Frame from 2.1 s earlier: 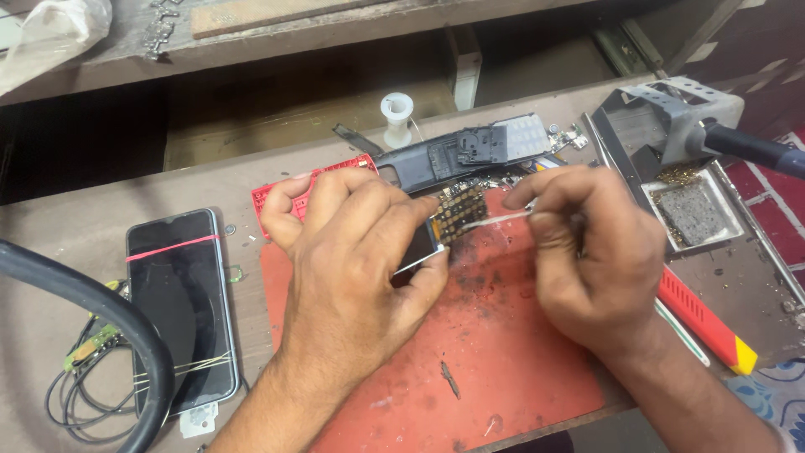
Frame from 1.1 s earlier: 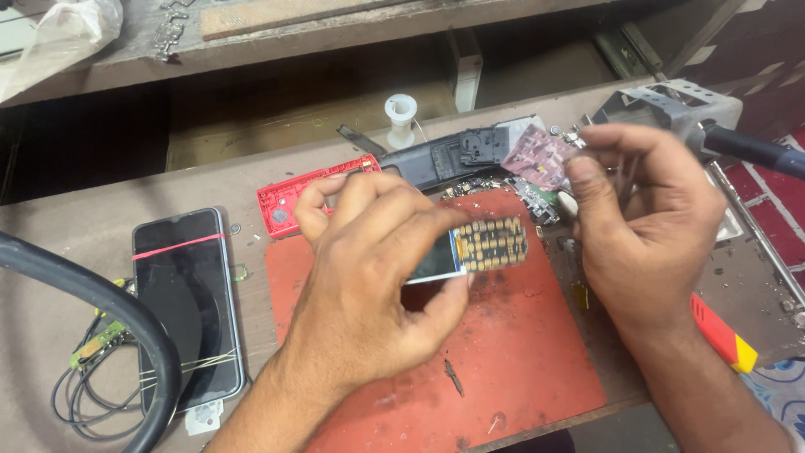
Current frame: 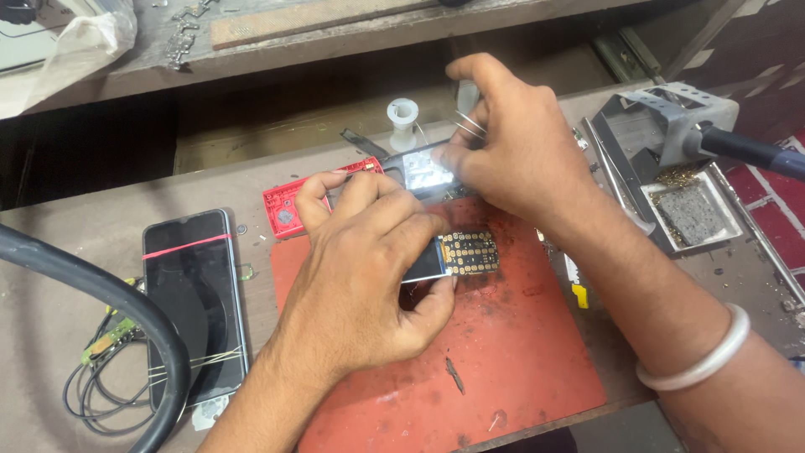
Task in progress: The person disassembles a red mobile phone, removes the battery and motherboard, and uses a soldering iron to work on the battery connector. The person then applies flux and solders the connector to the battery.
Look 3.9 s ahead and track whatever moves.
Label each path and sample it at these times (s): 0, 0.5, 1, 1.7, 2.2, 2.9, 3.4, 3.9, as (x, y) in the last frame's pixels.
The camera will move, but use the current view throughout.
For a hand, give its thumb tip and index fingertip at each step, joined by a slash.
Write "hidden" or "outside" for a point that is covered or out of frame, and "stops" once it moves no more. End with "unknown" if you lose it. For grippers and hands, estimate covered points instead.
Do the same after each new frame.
phone motherboard with attached display: (447, 255) (453, 245) (463, 244) (466, 247) (465, 240) (472, 219) stops
metal tweezers: (473, 127) (543, 124) (582, 243) (586, 248) (571, 270) (605, 247) stops
left hand: (446, 286)/(437, 236) (449, 274)/(446, 222) (458, 277)/(466, 216) (455, 281)/(456, 221) (457, 276)/(453, 212) (441, 241)/(443, 200) (465, 277)/(448, 202) (459, 272)/(448, 198)
right hand: (443, 152)/(453, 74) (513, 134)/(513, 107) (522, 222)/(509, 200) (521, 229)/(518, 201) (502, 271)/(511, 209) (534, 229)/(533, 183) (539, 226)/(531, 190) (540, 225)/(530, 191)

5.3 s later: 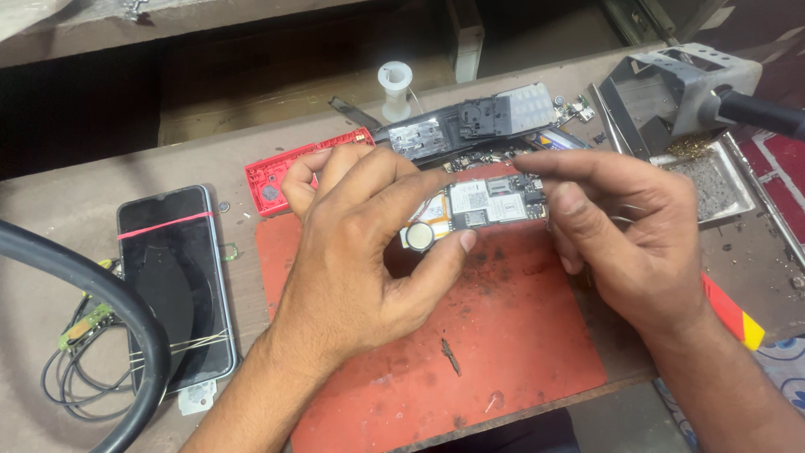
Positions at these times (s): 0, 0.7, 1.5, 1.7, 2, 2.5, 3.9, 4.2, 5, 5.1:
phone motherboard with attached display: (474, 204) (475, 208) (476, 207) (476, 206) (477, 207) (494, 224) (493, 212) (490, 210) (485, 205) (486, 205)
metal tweezers: (621, 216) (619, 221) (627, 213) (625, 217) (618, 223) (618, 218) (655, 222) (668, 205) (594, 220) (595, 221)
left hand: (463, 241)/(450, 185) (460, 245)/(450, 192) (457, 247)/(452, 183) (461, 245)/(452, 180) (456, 246)/(452, 188) (455, 235)/(454, 225) (414, 223)/(448, 150) (431, 248)/(459, 169) (447, 243)/(451, 181) (454, 241)/(452, 178)
right hand: (556, 190)/(527, 165) (550, 197)/(527, 169) (561, 202)/(541, 148) (559, 201)/(535, 159) (557, 213)/(537, 167) (543, 195)/(540, 188) (589, 220)/(545, 204) (604, 217)/(543, 190) (507, 251)/(507, 182) (505, 238)/(510, 180)

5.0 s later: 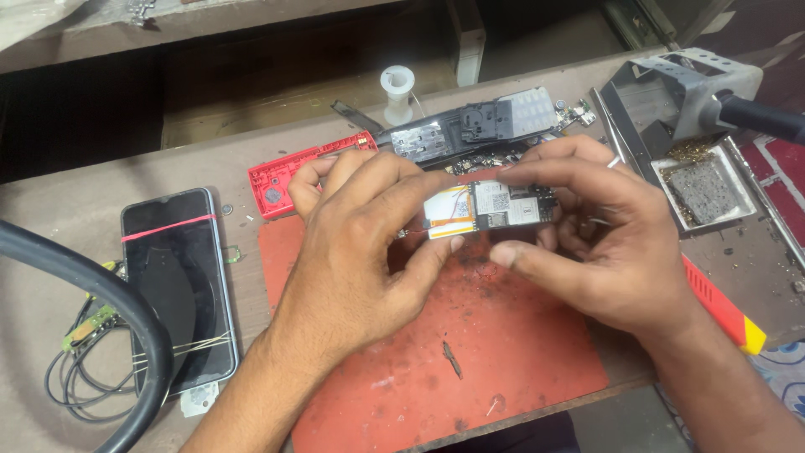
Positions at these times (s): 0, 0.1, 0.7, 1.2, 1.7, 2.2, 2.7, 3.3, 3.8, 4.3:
phone motherboard with attached display: (485, 208) (486, 208) (511, 189) (524, 200) (509, 220) (446, 221) (427, 224) (439, 227) (435, 227) (431, 224)
metal tweezers: (594, 223) (594, 225) (620, 214) (630, 204) (641, 194) (654, 188) hidden hidden hidden hidden
left hand: (448, 245)/(452, 184) (455, 244)/(452, 181) (448, 241)/(439, 121) (479, 261)/(492, 222) (474, 235)/(472, 212) (431, 205)/(438, 189) (447, 239)/(443, 193) (444, 254)/(447, 197) (440, 252)/(443, 200) (442, 252)/(441, 191)
right hand: (507, 254)/(508, 185) (506, 240)/(511, 183) (535, 192)/(541, 175) (563, 192)/(542, 168) (553, 219)/(559, 212) (594, 173)/(564, 155) (565, 188)/(555, 145) (504, 201)/(478, 145) (516, 210)/(471, 176) (513, 199)/(503, 183)

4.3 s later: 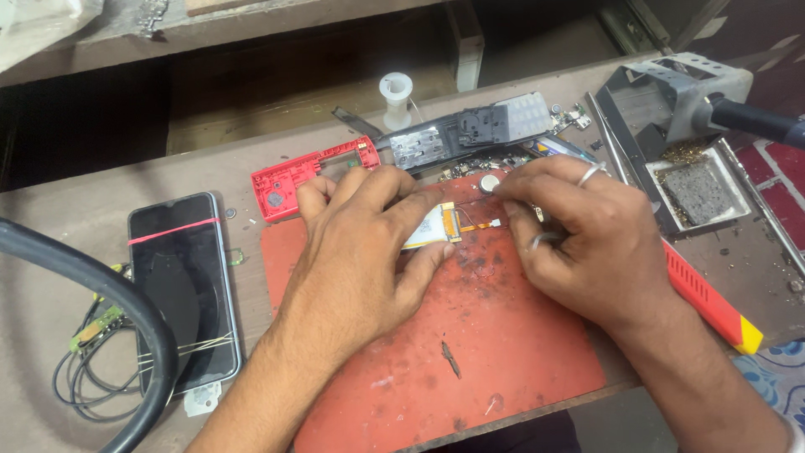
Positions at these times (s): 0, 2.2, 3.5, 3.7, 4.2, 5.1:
left hand: (442, 254)/(440, 195) outside outside outside outside outside
right hand: (511, 202)/(501, 186) outside outside outside outside outside

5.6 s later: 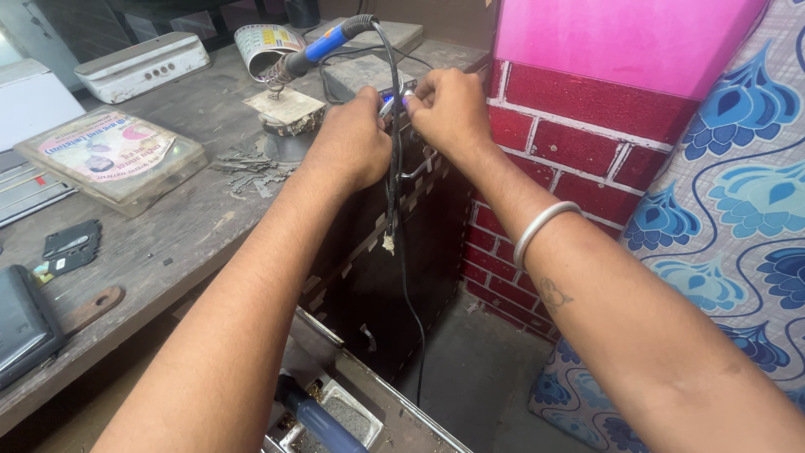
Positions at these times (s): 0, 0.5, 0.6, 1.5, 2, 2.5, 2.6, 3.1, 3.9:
left hand: (375, 123)/(374, 111) (381, 130)/(374, 113) (381, 129)/(374, 112) (382, 129)/(373, 111) (395, 131)/(373, 113) stops

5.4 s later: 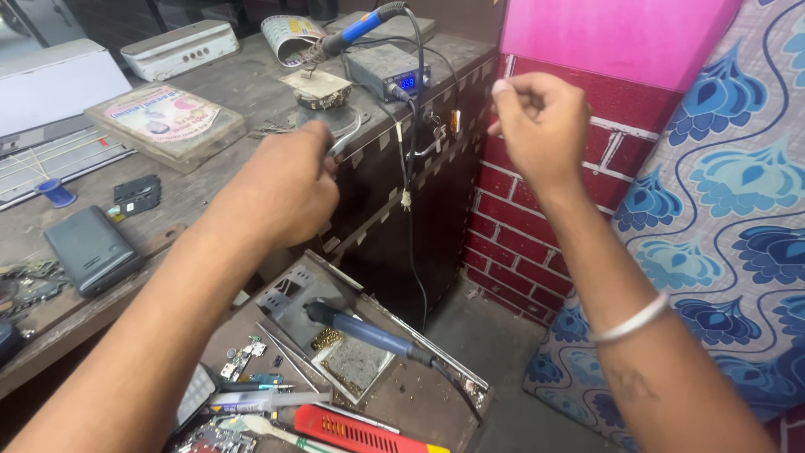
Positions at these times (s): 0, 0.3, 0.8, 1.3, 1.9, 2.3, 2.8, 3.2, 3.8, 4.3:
metal tweezers: (343, 140) (306, 203) (227, 307) (255, 355) (271, 378) (269, 397) stops
soldering iron with gray-blue handle: (371, 333) (371, 333) (371, 333) (371, 333) (488, 317) (529, 344) (465, 361) stops
left hand: (326, 167)/(321, 157) (294, 227)/(284, 220) (218, 331)/(231, 311) (263, 372)/(263, 341) (279, 390)/(275, 363) (279, 405)/(273, 389) stops
right hand: (501, 84)/(494, 88) (520, 189)/(504, 186) outside (418, 384)/(448, 342) (379, 395)/(381, 398) (448, 396)/(424, 385) (359, 434)/(357, 411) (357, 436)/(357, 415) (354, 440)/(353, 418) (359, 435)/(357, 411)

